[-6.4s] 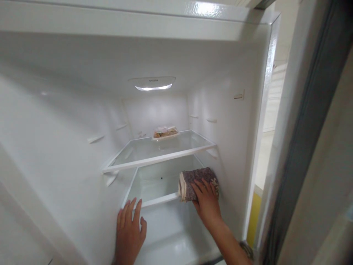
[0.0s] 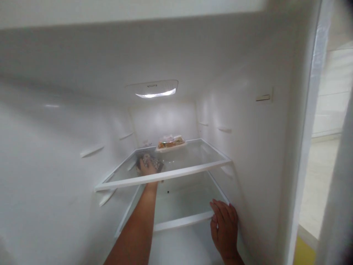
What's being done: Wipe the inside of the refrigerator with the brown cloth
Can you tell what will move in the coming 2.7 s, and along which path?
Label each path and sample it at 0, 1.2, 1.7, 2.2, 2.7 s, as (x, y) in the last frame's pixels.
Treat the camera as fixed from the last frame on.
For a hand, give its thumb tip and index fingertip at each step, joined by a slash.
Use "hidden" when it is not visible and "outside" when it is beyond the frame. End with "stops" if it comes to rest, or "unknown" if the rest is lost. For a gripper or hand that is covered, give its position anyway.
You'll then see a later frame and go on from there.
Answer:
brown patterned cloth: (148, 163) (150, 163) (185, 157) (206, 169) (237, 204)
left hand: (154, 161)/(148, 158) (163, 163)/(151, 158) (190, 162)/(187, 154) (207, 164)/(206, 159) (245, 220)/(221, 181)
right hand: (215, 216)/(210, 204) (215, 216)/(210, 204) (215, 217)/(210, 204) (215, 216)/(209, 204) (224, 261)/(211, 240)

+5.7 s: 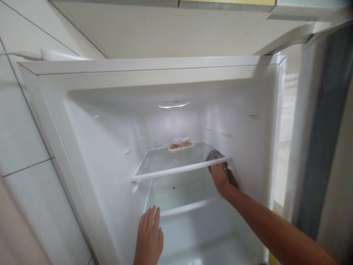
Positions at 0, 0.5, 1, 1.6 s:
brown patterned cloth: (221, 166) (208, 154) (215, 166) (226, 188)
right hand: (212, 170)/(207, 159) (203, 156)/(198, 151) unknown

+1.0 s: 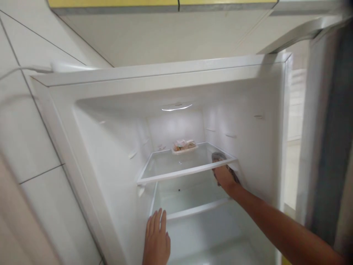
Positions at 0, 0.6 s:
brown patterned cloth: (220, 167) (233, 190)

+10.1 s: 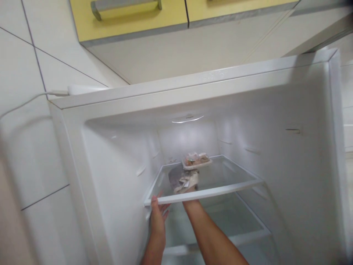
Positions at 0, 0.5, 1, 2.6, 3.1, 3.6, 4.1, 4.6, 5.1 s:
brown patterned cloth: hidden (188, 207) (297, 214) (223, 162) (228, 178) (172, 189) (167, 186) stops

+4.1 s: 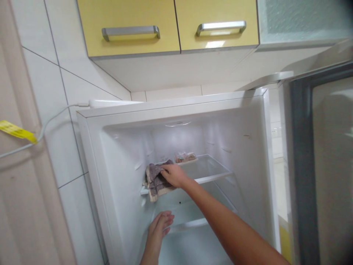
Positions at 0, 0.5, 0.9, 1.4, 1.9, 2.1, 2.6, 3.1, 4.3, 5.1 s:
brown patterned cloth: (160, 179) (161, 177) (159, 180) (164, 164) (162, 171) (160, 175) (179, 184) (206, 174) (137, 166) (151, 156)
left hand: (168, 211)/(171, 214) (173, 170)/(169, 164) (169, 177)/(168, 172) (172, 164)/(169, 165) unknown
right hand: (160, 174)/(159, 177) (214, 165)/(210, 163) (218, 174)/(214, 170) (219, 175)/(214, 171) (218, 175)/(213, 170) (218, 174)/(213, 169) (218, 175)/(214, 164) (219, 172)/(220, 160) (217, 175)/(214, 172) (218, 177)/(214, 172)

